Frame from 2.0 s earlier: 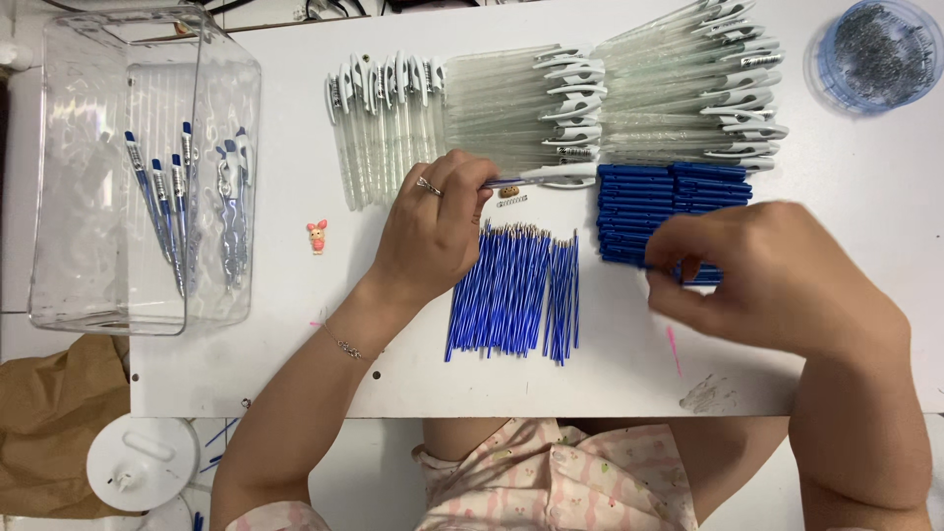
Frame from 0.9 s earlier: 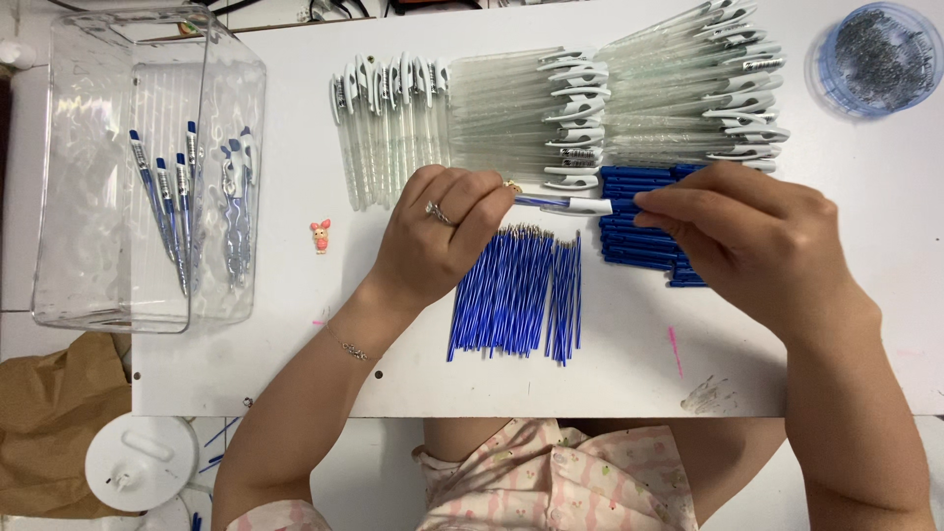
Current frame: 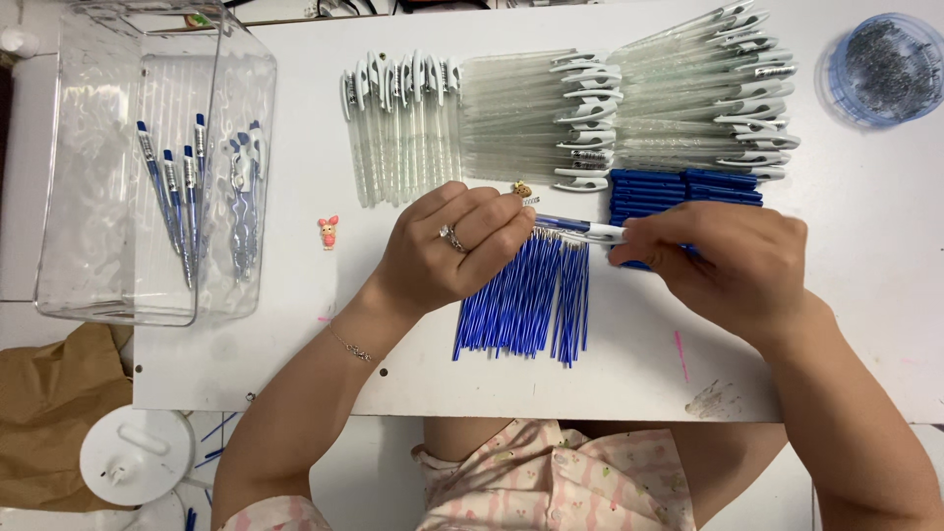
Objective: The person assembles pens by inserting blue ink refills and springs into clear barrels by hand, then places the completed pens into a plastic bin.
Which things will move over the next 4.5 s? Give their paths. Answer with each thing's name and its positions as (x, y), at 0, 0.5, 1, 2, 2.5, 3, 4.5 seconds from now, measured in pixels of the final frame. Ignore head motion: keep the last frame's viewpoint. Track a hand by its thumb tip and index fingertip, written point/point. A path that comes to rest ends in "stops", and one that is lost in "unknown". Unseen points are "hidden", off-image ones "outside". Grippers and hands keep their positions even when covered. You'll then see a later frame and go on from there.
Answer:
clear pen barrel with white clip: (546, 221) (163, 59) (189, 99) (234, 168) stops
blue ink refill: hidden hidden hidden (579, 300) (595, 281) (600, 278) (597, 229)
blue ink refill: (587, 295) (587, 295) (587, 295) (611, 291) (598, 310) stops
small metal spring: (529, 201) (529, 201) (529, 201) (514, 193) (524, 199) (541, 227) (551, 213)
left hand: (528, 207)/(526, 220) (202, 137)/(164, 68) (217, 149)/(181, 82) (489, 184)/(504, 191) (512, 187)/(519, 191) (531, 210)/(526, 229) (378, 139)/(362, 147)
right hand: (651, 223)/(624, 248) (613, 228)/(626, 187) (669, 238)/(667, 248) (608, 301)/(630, 309) (618, 297)/(611, 282) (608, 295)/(616, 291) (613, 234)/(604, 225)

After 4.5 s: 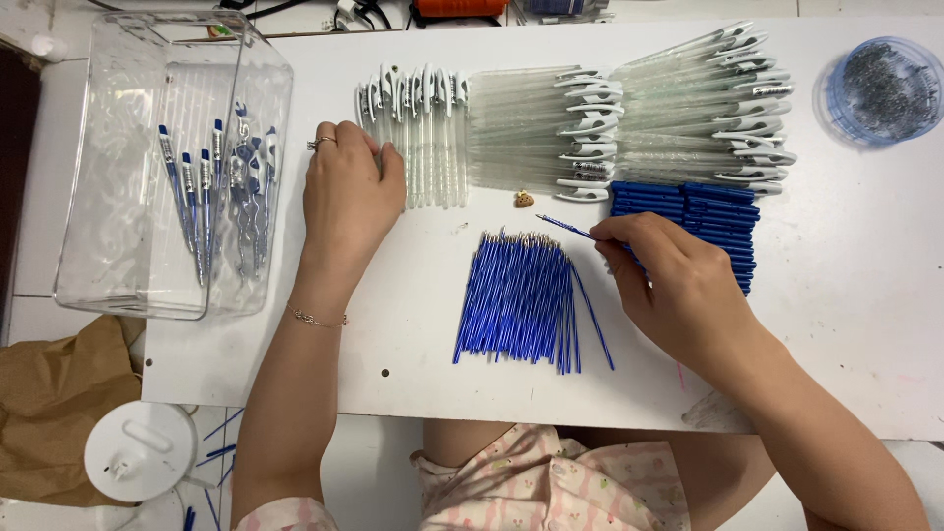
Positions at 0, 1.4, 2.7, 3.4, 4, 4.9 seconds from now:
clear pen barrel with white clip: (366, 148) (530, 190) (530, 200) (530, 202) (526, 198) (546, 230)
blue pen plunger: hidden hidden hidden (659, 214) (643, 213) (626, 243)
left hand: (384, 147)/(369, 155) (474, 181)/(515, 181) (494, 189)/(528, 190) (496, 190)/(525, 193) (497, 178)/(519, 180) (534, 204)/(540, 214)
right hand: (608, 242)/(600, 234) (746, 179)/(704, 204) (638, 293)/(648, 306) (682, 216)/(690, 213) (685, 212)/(674, 214) (625, 255)/(632, 252)

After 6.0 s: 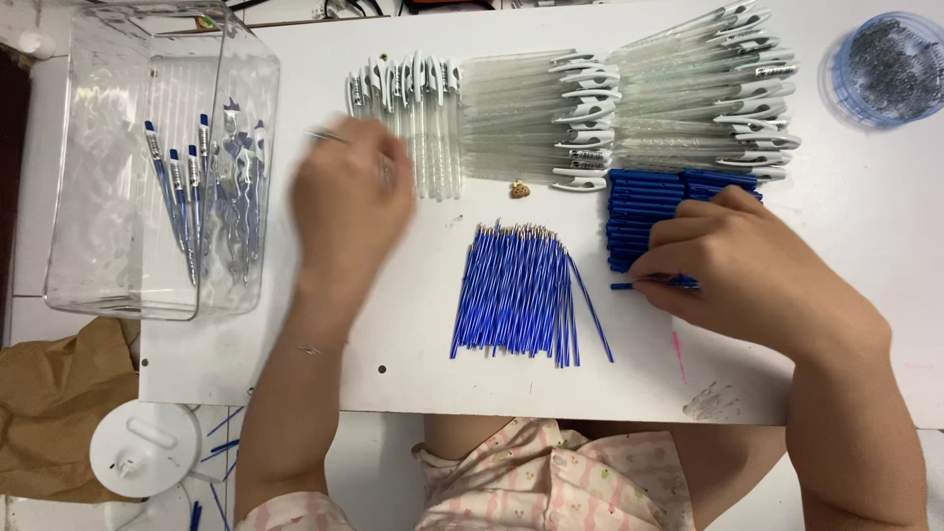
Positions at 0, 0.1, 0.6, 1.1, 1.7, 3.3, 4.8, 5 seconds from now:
left hand: (393, 142)/(389, 150) (461, 187)/(447, 211) (424, 180)/(414, 190) (581, 329)/(596, 332) (599, 360)/(599, 368) (608, 380)/(596, 380) (617, 413)/(592, 406) (616, 412)/(595, 406)
right hand: (637, 280)/(647, 289) (616, 298)/(632, 300) (600, 318)/(639, 330) (895, 60)/(910, 30) (878, 59)/(882, 48) outside/(937, 23) (633, 235)/(599, 256) (630, 240)/(598, 257)

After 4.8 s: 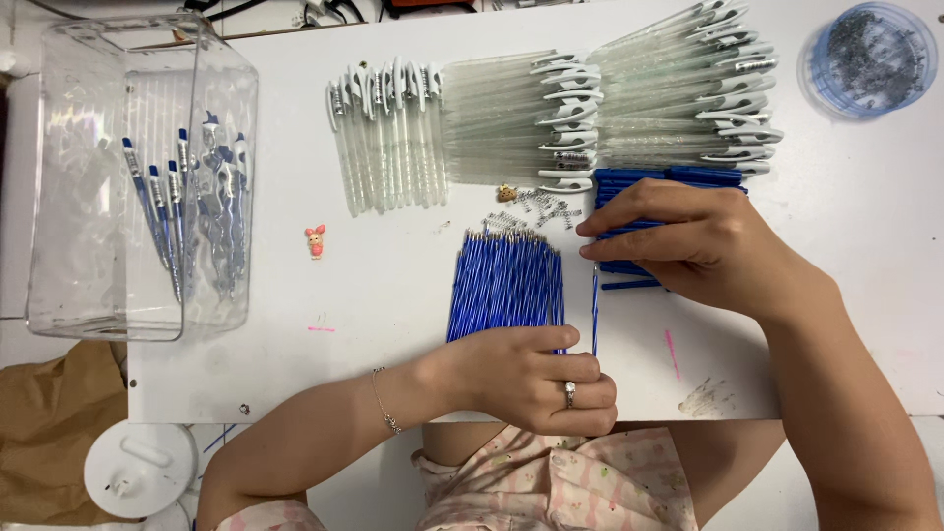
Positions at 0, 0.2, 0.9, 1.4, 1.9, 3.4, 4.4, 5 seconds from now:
clear pen barrel with white clip: hidden hidden hidden hidden hidden (379, 124) (417, 124) (522, 268)
blue ink refill: (594, 314) (595, 314) (596, 306) (597, 309) (590, 298) (630, 161) (660, 161) (603, 264)
left hand: (614, 413)/(588, 407) (613, 412)/(592, 407) (609, 407)/(589, 405) (609, 408)/(592, 405) (604, 382)/(590, 385) (370, 148)/(373, 150) (436, 166)/(420, 143) (540, 264)/(556, 259)
right hand: (623, 234)/(590, 256) (620, 239)/(589, 257) (628, 229)/(597, 252) (624, 243)/(595, 263) (614, 254)/(588, 275) (602, 179)/(628, 161) (614, 158)/(619, 157) (566, 245)/(557, 234)

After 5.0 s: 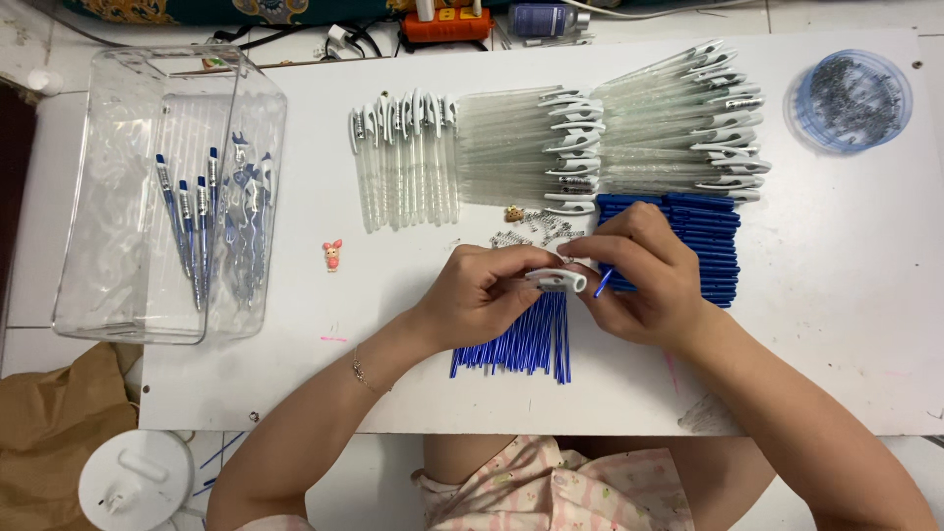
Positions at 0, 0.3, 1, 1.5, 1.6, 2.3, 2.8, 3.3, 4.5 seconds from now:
clear pen barrel with white clip: (528, 280) (524, 271) (535, 295) (537, 297) (540, 299) (532, 274) (538, 276) (541, 279) (524, 252)
blue ink refill: (605, 277) (707, 206) (639, 238) (637, 241) (627, 245) (738, 209) (712, 246) (712, 247) hidden
small metal spring: hidden hidden (559, 275) (561, 274) (562, 276) (643, 243) (612, 271) hidden hidden
left hand: (545, 277)/(560, 272) (535, 272)/(552, 271) (549, 284)/(558, 289) (547, 283)/(561, 285) (547, 284)/(561, 287) (547, 290)/(556, 281) (552, 289)/(546, 298) (557, 293)/(548, 298) (515, 267)/(542, 281)
right hand: (570, 258)/(562, 249) (749, 190)/(652, 202) (661, 223)/(597, 251) (648, 228)/(591, 258) (633, 233)/(581, 263) (760, 197)/(697, 212) (717, 243)/(654, 254) (710, 245)/(652, 255) (627, 324)/(618, 314)

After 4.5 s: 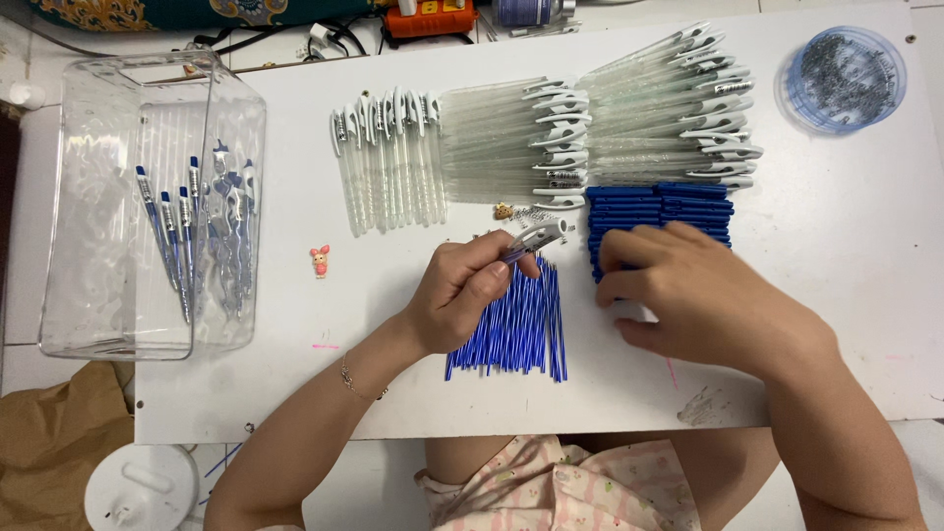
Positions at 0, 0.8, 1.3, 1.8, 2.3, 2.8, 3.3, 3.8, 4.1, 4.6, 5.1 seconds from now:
clear pen barrel with white clip: (512, 252) (522, 232) (507, 225) (517, 242) (518, 244) (355, 127) (256, 180) (167, 228) stops
blue pen plunger: (625, 298) (625, 220) (623, 213) (592, 238) (598, 240) hidden hidden hidden hidden hidden hidden
left hand: (504, 267)/(533, 279) (506, 231)/(523, 205) (486, 214)/(510, 200) (513, 220)/(534, 212) (512, 219)/(533, 214) (320, 155)/(328, 131) (187, 196)/(168, 195) (483, 232)/(479, 228) (475, 251)/(447, 260) (462, 275)/(442, 293) (457, 259)/(449, 281)
right hand: (622, 318)/(614, 309) (639, 229)/(613, 216) (665, 217)/(632, 218) (622, 234)/(594, 217) (616, 235)/(602, 225) (601, 220)/(602, 192) (615, 196)/(610, 193) (583, 234)/(576, 225) (559, 236)/(560, 230) (560, 226)/(562, 224) (555, 223)/(552, 226)

